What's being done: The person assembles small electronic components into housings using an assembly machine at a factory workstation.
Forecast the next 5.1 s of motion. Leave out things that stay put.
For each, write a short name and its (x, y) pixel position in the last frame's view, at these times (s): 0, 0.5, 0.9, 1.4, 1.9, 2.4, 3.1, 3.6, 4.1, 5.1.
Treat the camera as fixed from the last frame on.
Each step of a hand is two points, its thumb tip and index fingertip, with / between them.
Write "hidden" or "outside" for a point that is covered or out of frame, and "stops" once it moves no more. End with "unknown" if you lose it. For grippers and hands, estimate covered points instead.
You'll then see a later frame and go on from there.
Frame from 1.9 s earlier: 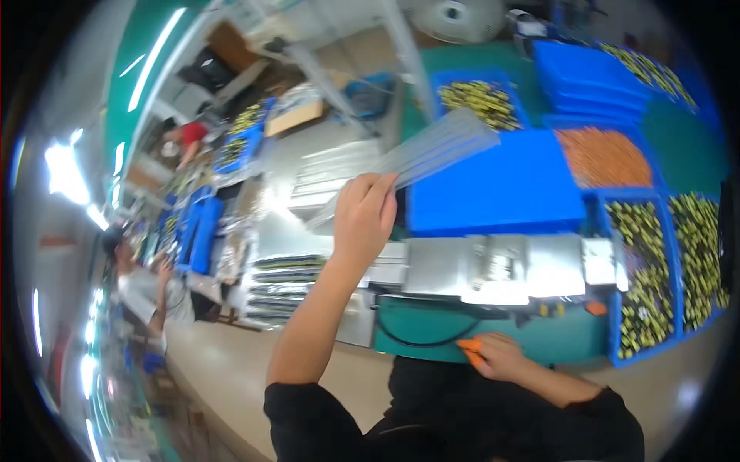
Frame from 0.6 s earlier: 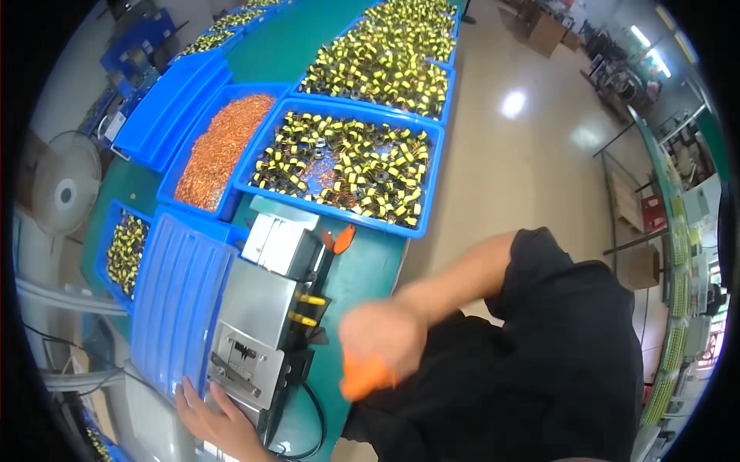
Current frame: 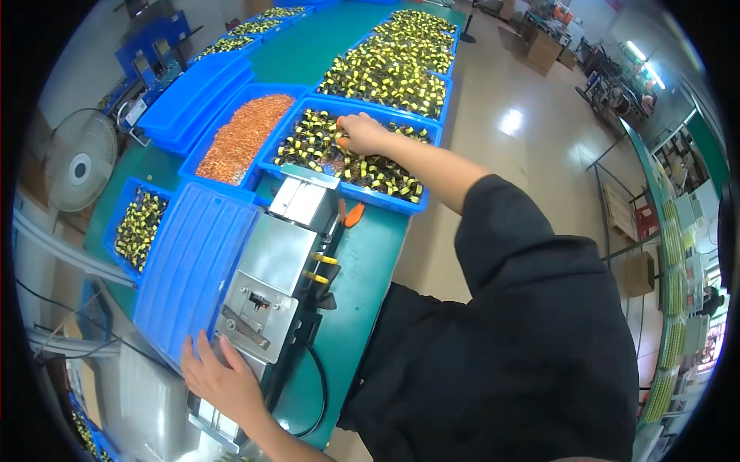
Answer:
yellow and black coil component: hidden hidden hidden (391, 167) (351, 159) (241, 212) (249, 319) (244, 301) (262, 293) (258, 309)
right hand: (341, 140)/(342, 130) (383, 164)/(382, 155) (390, 162)/(376, 148) (399, 168)/(385, 162) (356, 169)/(335, 157) (239, 192)/(223, 209) (236, 317)/(240, 320) (256, 312)/(232, 305) (271, 293)/(254, 290) (266, 308)/(257, 310)

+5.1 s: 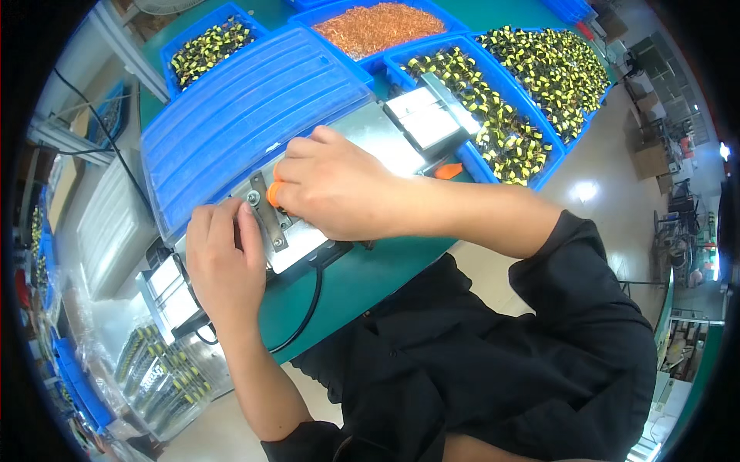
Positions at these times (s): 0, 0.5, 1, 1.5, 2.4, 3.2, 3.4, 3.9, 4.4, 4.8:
yellow and black coil component: (295, 198) (288, 206) (275, 210) (208, 135) (299, 38) stops
yellow and black coil component: hidden hidden hidden hidden (494, 109) (307, 186) (301, 190) (292, 201) (287, 203) (283, 206)
left hand: (242, 211)/(239, 207) (284, 241)/(278, 201) (268, 241)/(262, 208) (208, 144)/(202, 127) (259, 46)/(252, 32) (247, 210)/(240, 196) (248, 208)/(241, 194) (241, 217)/(239, 192) (252, 227)/(256, 197) (263, 240)/(272, 206)
right hand: (304, 202)/(292, 199) (338, 158)/(319, 128) (499, 103)/(497, 94) (471, 139)/(476, 118) (496, 113)/(490, 98) (320, 189)/(302, 181) (317, 195)/(297, 192) (307, 204)/(291, 191) (298, 208)/(289, 198) (410, 107)/(401, 61)

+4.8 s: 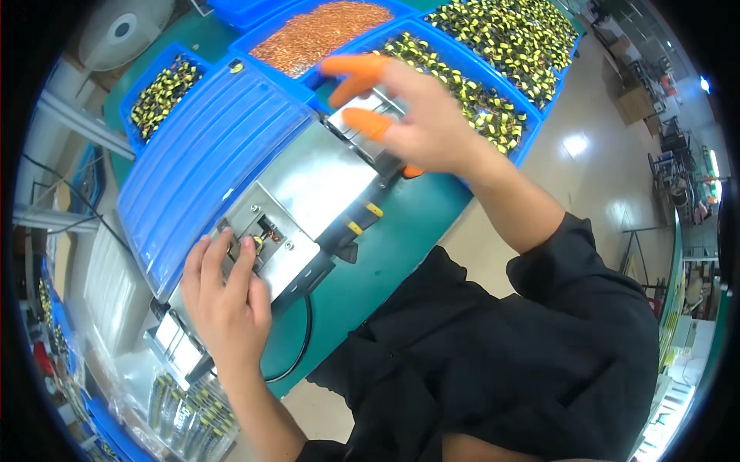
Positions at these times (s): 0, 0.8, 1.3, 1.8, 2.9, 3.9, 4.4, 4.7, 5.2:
yellow and black coil component: (256, 243) (243, 234) (204, 83) (233, 71) stops
yellow and black coil component: hidden hidden (457, 87) (454, 84) (257, 238) (252, 246) (250, 251) (257, 243) (256, 242)
left hand: (246, 277)/(247, 244) (236, 246)/(226, 229) (210, 86)/(204, 76) (182, 108)/(179, 85) (209, 257)/(200, 244) (213, 262)/(208, 248) (243, 269)/(233, 246) (255, 276)/(242, 245) (259, 257)/(241, 238)
right hand: (359, 116)/(336, 70) (443, 104)/(439, 90) (453, 92)/(450, 72) (457, 88)/(450, 70) (268, 241)/(255, 234) (262, 238)/(257, 238) (266, 222)/(253, 204) (411, 46)/(405, 32) (427, 118)/(420, 104)

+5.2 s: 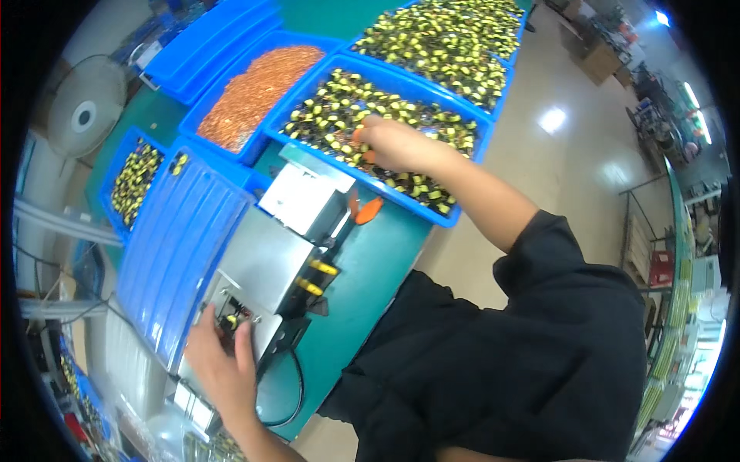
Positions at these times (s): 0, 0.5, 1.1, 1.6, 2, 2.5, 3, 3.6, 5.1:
yellow and black coil component: (230, 321) (151, 198) (171, 177) stops
yellow and black coil component: hidden (365, 129) (356, 121) (233, 306) (233, 319) (233, 316) (234, 313) (179, 323) (165, 186)
left hand: (240, 329)/(221, 316) (150, 207)/(140, 195) (157, 199)/(144, 178) (203, 363)/(182, 335) (210, 361)/(188, 332) (223, 349)/(206, 328) (252, 340)/(229, 318) (189, 319)/(176, 307) (210, 342)/(200, 329)
right hand: (369, 156)/(359, 144) (362, 141)/(356, 125) (360, 124)/(352, 111) (253, 302)/(238, 300) (246, 314)/(234, 311) (245, 322)/(236, 318) (323, 109)/(313, 93) (375, 137)/(362, 126) (258, 246)/(265, 235)

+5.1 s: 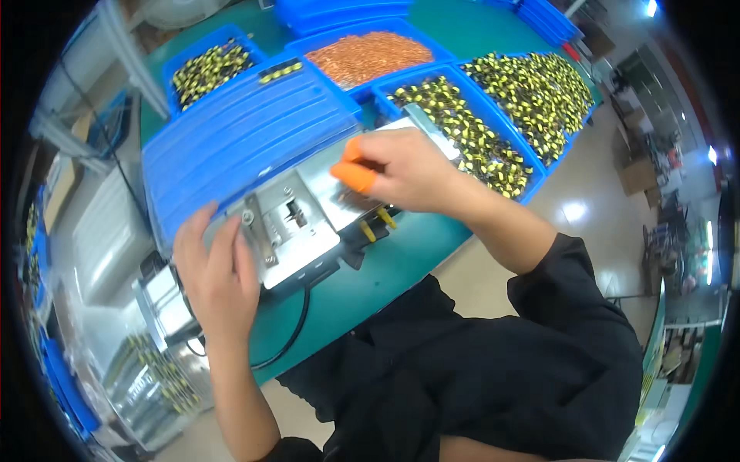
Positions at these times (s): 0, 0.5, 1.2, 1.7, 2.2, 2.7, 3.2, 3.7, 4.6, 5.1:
yellow and black coil component: hidden (277, 220) (275, 230) (278, 227) (255, 224) (213, 99) (232, 95) (250, 88) stops
yellow and black coil component: hidden hidden hidden hidden hidden (441, 111) (432, 100) (315, 196) (283, 225) (283, 225)
left hand: (230, 248)/(228, 229) (233, 246)/(228, 231) (250, 250)/(243, 228) (268, 257)/(269, 230) (253, 232)/(245, 215) (220, 101)/(215, 86) (233, 95)/(229, 79) (227, 230)/(224, 209) (231, 255)/(227, 229) (247, 255)/(243, 226)
right hand: (348, 169)/(355, 165) (272, 228)/(289, 207) (289, 231)/(270, 217) (431, 79)/(427, 65) (439, 126)/(432, 114) (440, 115)/(436, 102) (438, 104)/(432, 89) (331, 203)/(315, 183) (290, 229)/(277, 221) (286, 233)/(278, 224)

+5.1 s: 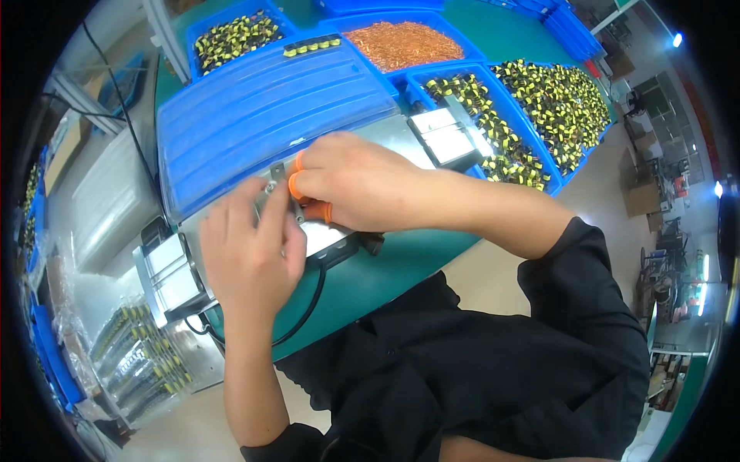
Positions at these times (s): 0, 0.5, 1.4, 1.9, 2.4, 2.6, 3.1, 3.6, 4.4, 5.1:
yellow and black coil component: (312, 194) (313, 194) (244, 60) (250, 64) (280, 57) stops
yellow and black coil component: hidden hidden (478, 111) (474, 91) (369, 169) (323, 184) (313, 194) (303, 206) (276, 193) (242, 66)
left hand: (272, 220)/(274, 187) (300, 232)/(302, 192) (241, 65)/(236, 49) (254, 66)/(251, 51) (252, 187)/(252, 163) (250, 219)/(251, 199) (265, 217)/(267, 198) (294, 230)/(294, 197) (272, 197)/(267, 179) (248, 70)/(246, 57)
right hand: (318, 201)/(312, 191) (488, 84)/(485, 69) (472, 118)/(472, 102) (476, 98)/(470, 81) (379, 178)/(366, 158) (338, 189)/(325, 178) (319, 203)/(307, 195) (340, 163)/(333, 151) (471, 119)/(464, 109) (478, 120)/(471, 105)

